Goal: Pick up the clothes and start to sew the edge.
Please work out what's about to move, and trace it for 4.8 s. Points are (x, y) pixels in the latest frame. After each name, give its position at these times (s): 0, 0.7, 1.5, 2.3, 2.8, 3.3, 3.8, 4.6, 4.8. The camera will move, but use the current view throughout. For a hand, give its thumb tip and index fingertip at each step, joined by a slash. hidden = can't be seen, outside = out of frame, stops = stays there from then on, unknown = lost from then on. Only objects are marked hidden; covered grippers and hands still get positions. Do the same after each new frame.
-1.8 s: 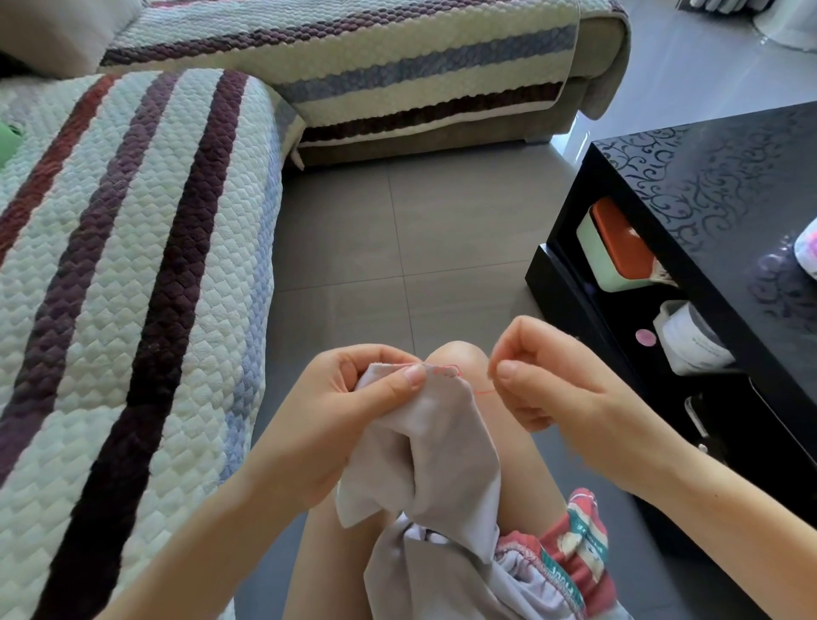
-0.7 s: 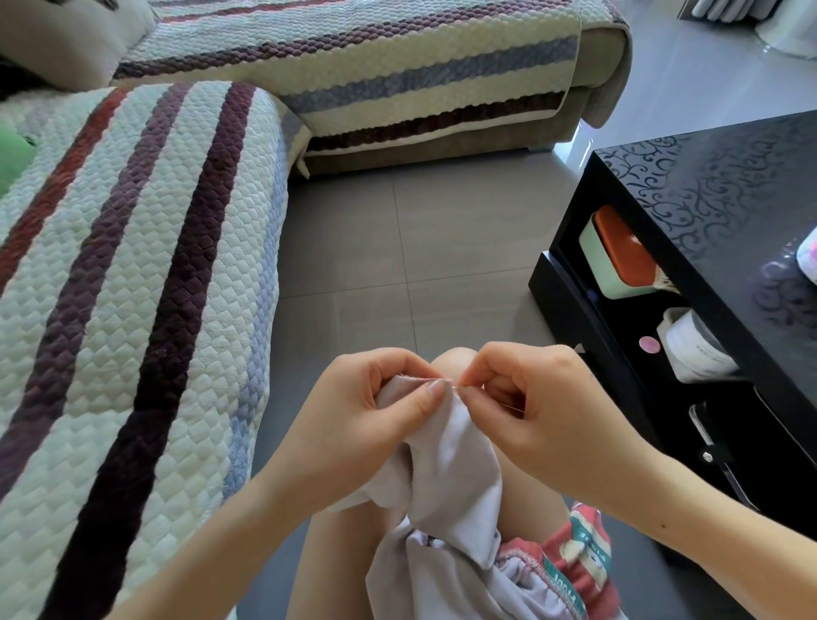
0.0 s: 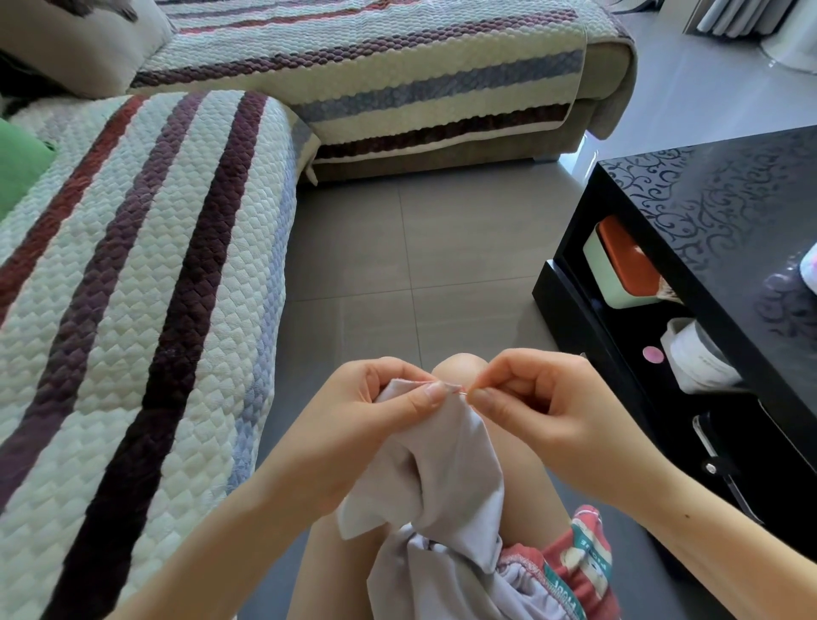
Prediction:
light gray garment with pink patterned trim: (451, 518) (449, 518) (456, 522) (455, 516) (442, 526) (440, 527) (445, 535) stops
sewing needle with red thread: (463, 391) (475, 397) (523, 294) (438, 385) (498, 277) (492, 270) (452, 409) (446, 410) (445, 412)
left hand: (448, 392)/(453, 406) (463, 399)/(457, 406) (467, 390)/(461, 408) (431, 402)/(444, 415) (425, 410)/(432, 422) (427, 411)/(431, 427) (425, 415)/(432, 435) (424, 402)/(432, 420) (434, 401)/(435, 421)
right hand: (466, 400)/(467, 414) (489, 400)/(493, 410) (512, 313)/(506, 326) (431, 385)/(425, 386) (503, 266)/(507, 278) (484, 281)/(485, 266) (443, 429)/(465, 440) (458, 416)/(469, 434) (458, 417)/(469, 434)

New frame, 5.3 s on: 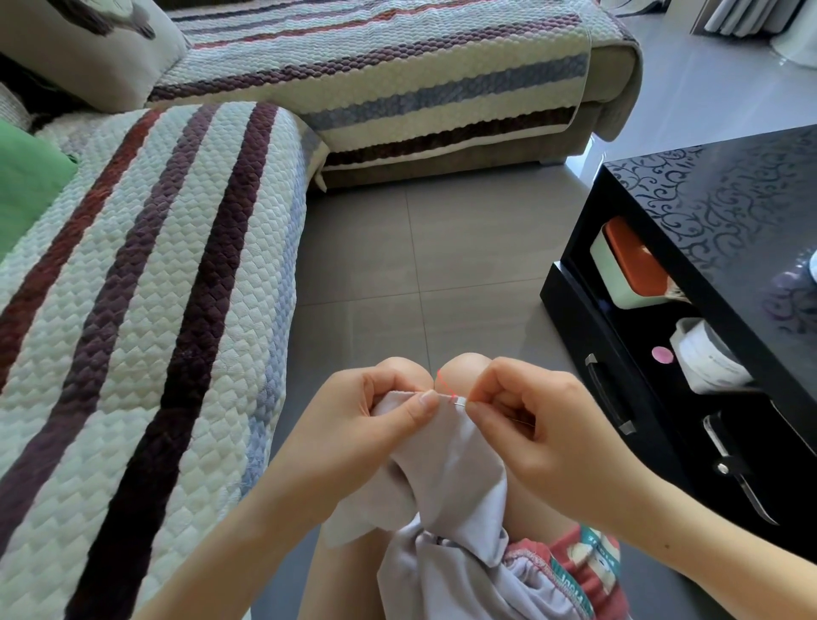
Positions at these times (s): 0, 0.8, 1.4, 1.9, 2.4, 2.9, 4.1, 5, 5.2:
light gray garment with pink patterned trim: (456, 518) (454, 517) (454, 519) (448, 520) (445, 519) (440, 527) (444, 529) (441, 521) (443, 520)
sewing needle with red thread: (460, 401) (462, 402) (448, 396) (547, 276) (516, 276) (438, 379) (454, 405) (439, 405) (438, 405)
left hand: (438, 396)/(439, 422) (436, 397)/(438, 413) (464, 390)/(460, 399) (432, 405)/(438, 421) (415, 411)/(430, 427) (425, 412)/(436, 429) (413, 407)/(421, 431) (406, 390)/(426, 406) (409, 390)/(429, 406)
right hand: (469, 407)/(480, 423) (467, 404)/(469, 409) (452, 377)/(446, 385) (537, 284)/(543, 293) (514, 278)/(509, 279) (436, 377)/(445, 391) (436, 418)/(468, 435) (454, 414)/(465, 430) (455, 414)/(465, 432)

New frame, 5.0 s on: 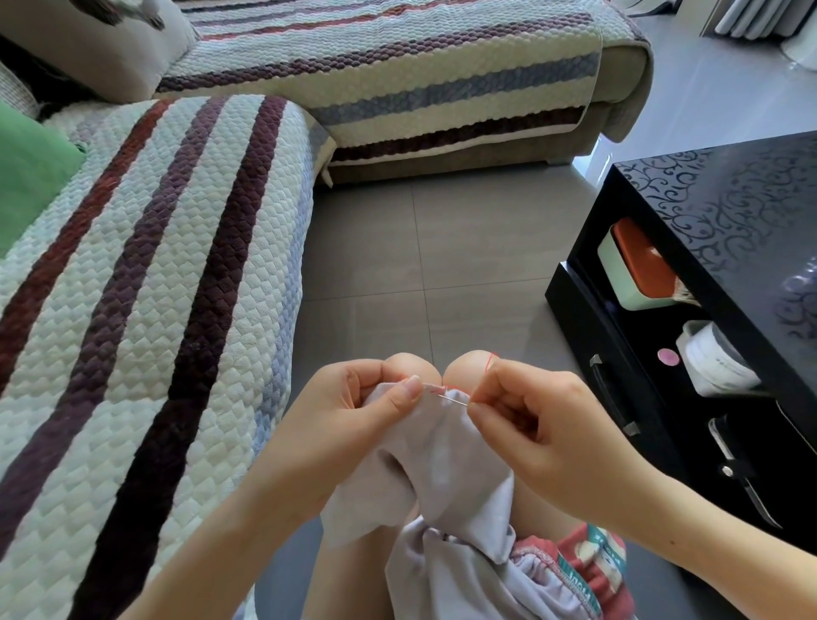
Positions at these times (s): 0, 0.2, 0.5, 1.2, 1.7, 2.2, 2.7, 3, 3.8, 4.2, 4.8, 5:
sewing needle with red thread: (454, 400) (453, 400) (455, 403) (467, 397) (472, 395) (472, 395) (469, 384) (458, 414) (460, 393) (568, 261) (510, 311) (467, 385)
left hand: (424, 384)/(444, 400) (427, 385)/(448, 401) (447, 391)/(448, 420) (444, 384)/(448, 412) (449, 385)/(455, 408) (454, 385)/(466, 407) (460, 376)/(472, 397) (476, 382)/(473, 399) (477, 382)/(475, 402) (447, 377)/(453, 395) (444, 402)/(454, 421) (440, 403)/(453, 423)
right hand: (469, 409)/(481, 426) (470, 409)/(480, 427) (469, 406)/(484, 423) (475, 401)/(488, 423) (479, 404)/(489, 421) (482, 402)/(481, 410) (480, 397)/(487, 410) (477, 390)/(478, 365) (478, 378)/(458, 388) (566, 260)/(567, 273) (508, 310)/(507, 315) (468, 387)/(463, 389)

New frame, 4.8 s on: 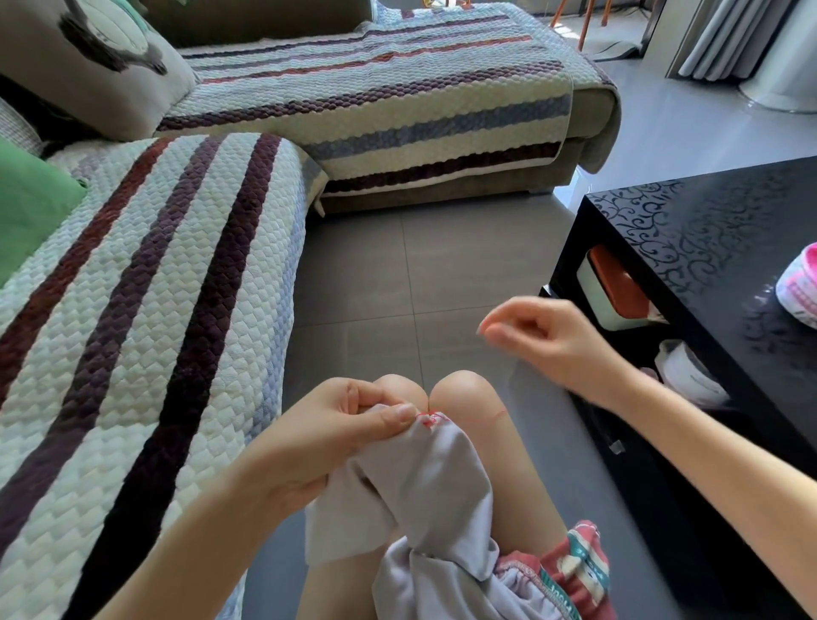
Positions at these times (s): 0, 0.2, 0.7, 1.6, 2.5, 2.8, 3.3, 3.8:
light gray garment with pink patterned trim: (440, 527) (438, 527) (436, 525) (439, 531) (438, 532) (443, 528) (444, 502) (447, 490)
sewing needle with red thread: (484, 331) (444, 400) (452, 390) (437, 415) (499, 446) (459, 415) (457, 387) (513, 283)
left hand: (420, 414)/(430, 432) (416, 415)/(429, 434) (419, 418)/(428, 438) (426, 422)/(424, 440) (422, 437)/(402, 437) (422, 433)/(417, 436) (437, 395)/(445, 413) (427, 375)/(431, 381)
right hand: (482, 330)/(482, 334) (444, 401)/(441, 404) (451, 371)/(452, 384) (428, 428)/(441, 435) (471, 422)/(487, 426) (450, 425)/(469, 434) (444, 392)/(448, 391) (518, 276)/(495, 292)

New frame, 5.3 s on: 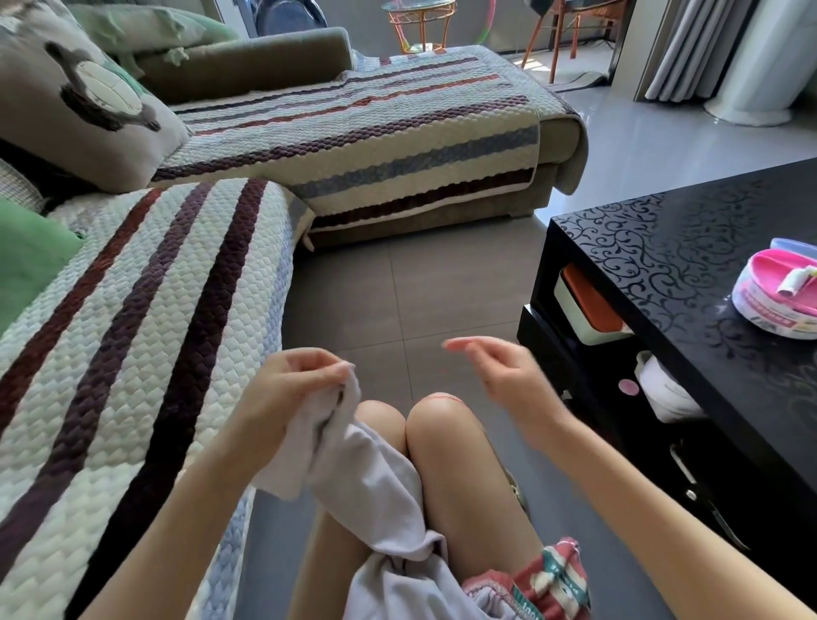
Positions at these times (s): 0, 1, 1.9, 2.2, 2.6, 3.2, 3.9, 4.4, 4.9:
light gray garment with pink patterned trim: (389, 518) (391, 531) (390, 512) (391, 512) (392, 513) (392, 517) (389, 518) (393, 522) (394, 534)
sewing needle with red thread: (460, 348) (432, 410) (420, 410) (419, 412) (418, 415) (426, 421) (421, 416) (419, 405) (434, 367)
left hand: (358, 370)/(356, 381) (397, 417)/(400, 442) (400, 400)/(408, 413) (406, 401)/(410, 421) (409, 413)/(414, 434) (402, 406)/(416, 426) (404, 410)/(417, 433) (416, 404)/(424, 423) (415, 397)/(414, 417)
right hand: (468, 350)/(448, 346) (415, 420)/(430, 434) (435, 419)/(438, 430) (436, 419)/(439, 430) (427, 415)/(438, 433) (430, 419)/(428, 432) (430, 421)/(423, 428) (424, 407)/(425, 417) (428, 356)/(421, 365)

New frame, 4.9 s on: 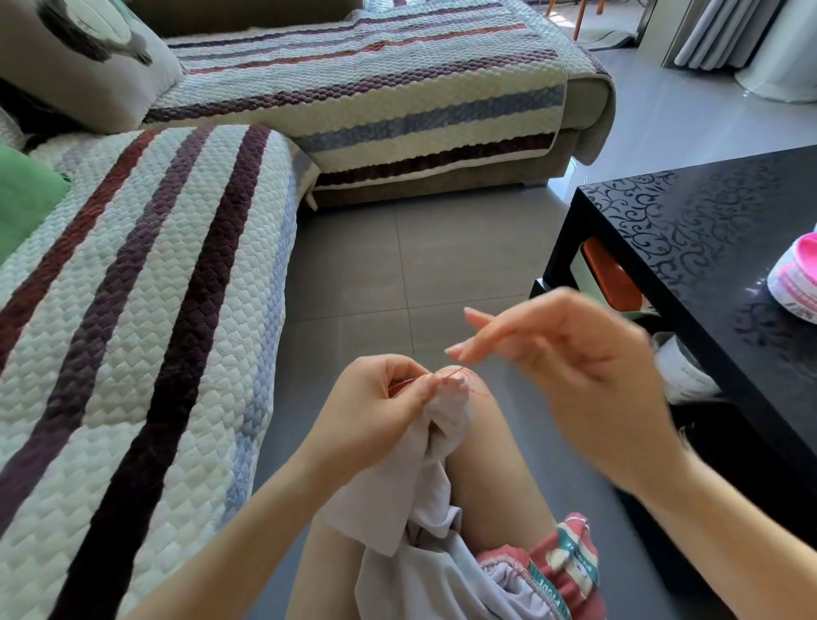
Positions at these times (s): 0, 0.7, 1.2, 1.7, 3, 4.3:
light gray garment with pink patterned trim: (425, 518) (411, 521) (408, 518) (407, 521) (413, 517) (420, 514)
sewing needle with red thread: (492, 345) (502, 300) (433, 372) (576, 184) (451, 378) (439, 409)
left hand: (450, 374)/(446, 394) (395, 399)/(410, 423) (403, 395)/(421, 417) (397, 407)/(405, 440) (427, 389)/(421, 419) (433, 409)/(433, 429)
right hand: (485, 332)/(474, 342) (495, 301)/(494, 301) (429, 366)/(432, 371) (578, 167)/(573, 176) (457, 392)/(453, 386) (452, 408)/(460, 423)

